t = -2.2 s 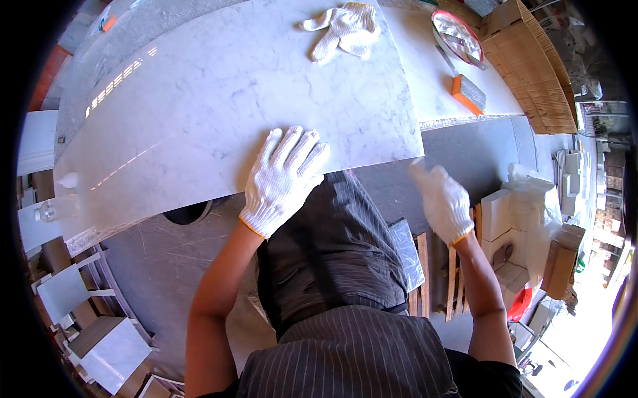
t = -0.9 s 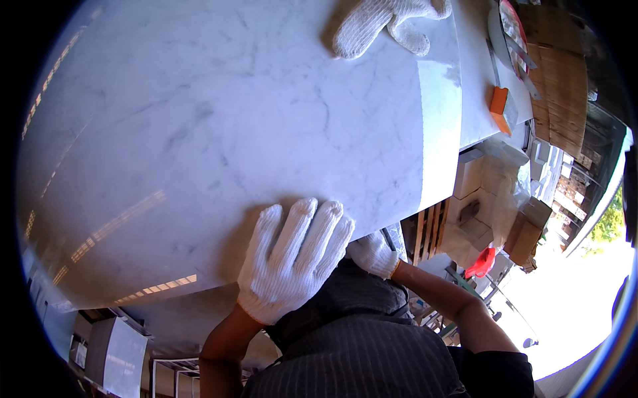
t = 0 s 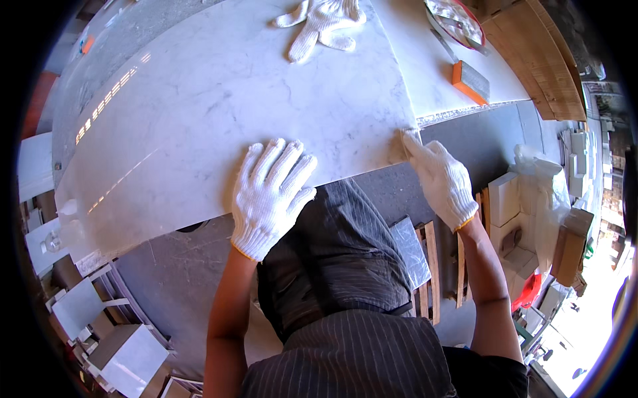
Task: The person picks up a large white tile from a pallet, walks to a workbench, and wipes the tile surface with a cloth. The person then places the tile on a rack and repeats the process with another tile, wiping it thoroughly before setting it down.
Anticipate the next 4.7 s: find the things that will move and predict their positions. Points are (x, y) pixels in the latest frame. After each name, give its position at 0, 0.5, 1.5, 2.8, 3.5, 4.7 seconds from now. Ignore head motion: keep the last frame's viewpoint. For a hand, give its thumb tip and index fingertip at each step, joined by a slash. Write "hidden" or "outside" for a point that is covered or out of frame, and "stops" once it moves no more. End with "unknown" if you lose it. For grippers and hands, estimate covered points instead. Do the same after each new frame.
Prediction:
small gray sanding pad: (411, 137) (406, 143) (311, 236) (294, 229) (292, 230) (266, 65)
left hand: (311, 189)/(311, 160) (311, 190)/(309, 160) (319, 187)/(317, 155) (154, 255)/(136, 253) (216, 142)/(192, 117) (128, 186)/(115, 178)
right hand: (420, 159)/(412, 135) (419, 169)/(404, 140) (325, 249)/(311, 237) (304, 235)/(293, 229) (300, 236)/(290, 230) (291, 75)/(276, 61)

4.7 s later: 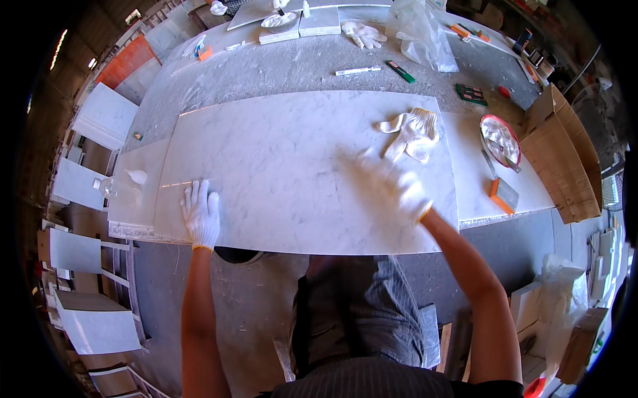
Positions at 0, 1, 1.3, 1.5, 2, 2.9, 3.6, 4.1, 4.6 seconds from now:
small gray sanding pad: (367, 156) (367, 152) (371, 150) (372, 149) (371, 151) (364, 168) (437, 270) (492, 193) (468, 177)
left hand: (214, 195)/(203, 182) (343, 200)/(339, 176) (289, 178)/(281, 159) (198, 193)/(191, 187) (173, 209)/(165, 201) (247, 184)/(239, 167) (443, 248)/(454, 226) (266, 245)/(267, 229) (243, 312)/(230, 296)
right hand: (382, 170)/(374, 156) (370, 171)/(365, 155) (375, 168)/(370, 152) (375, 169)/(369, 153) (374, 169)/(369, 153) (369, 189)/(370, 168) (427, 290)/(444, 266) (484, 214)/(489, 195) (451, 202)/(456, 182)

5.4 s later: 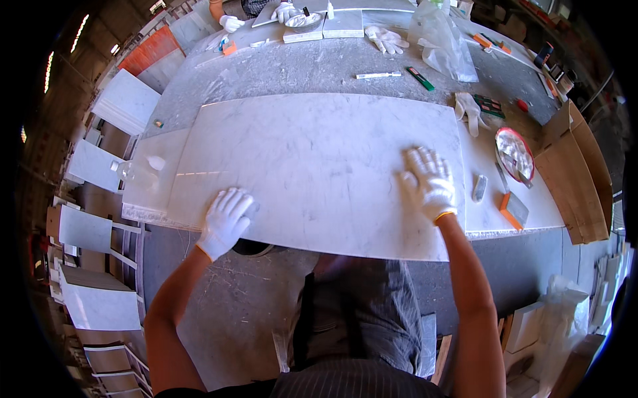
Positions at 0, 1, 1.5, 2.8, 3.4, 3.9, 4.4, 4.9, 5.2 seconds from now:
clear plastic bottle with white cap: (136, 174) (136, 174) (136, 174) (134, 176) (155, 197) (242, 282) (314, 294) (342, 289) (385, 294)
left hand: (246, 221)/(249, 200) (251, 223)/(252, 198) (251, 220)/(253, 198) (149, 188)/(137, 174) (168, 215)/(177, 195) (249, 165)/(253, 142) (263, 136)/(267, 122) stops
right hand: (404, 175)/(413, 152) (279, 168)/(276, 145) (268, 170)/(263, 150) (209, 223)/(219, 204) (167, 234)/(194, 198) (230, 284)/(276, 291) (299, 302)/(341, 299) (330, 310)/(369, 291) (371, 315)/(411, 291)

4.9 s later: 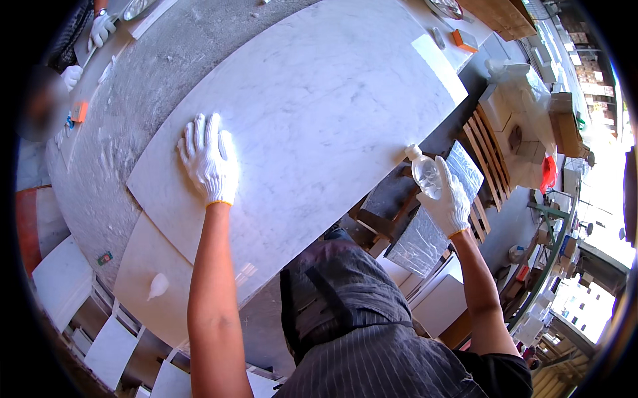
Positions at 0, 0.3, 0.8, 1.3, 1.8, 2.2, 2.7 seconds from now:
clear plastic bottle with white cap: (427, 174) (450, 152) (471, 124) (492, 111) (480, 111) (449, 142) (375, 202)
left hand: (224, 131)/(212, 116) (220, 134)/(209, 118) (217, 135)/(208, 119) (216, 134)/(206, 120) (217, 132)/(208, 117) (221, 127)/(212, 114) (232, 214)/(223, 199)
right hand: (425, 196)/(439, 159) (449, 173)/(460, 137) (469, 145)/(480, 112) (496, 114)/(486, 92) (470, 109)/(459, 101) (436, 147)/(426, 136) (360, 209)/(348, 193)

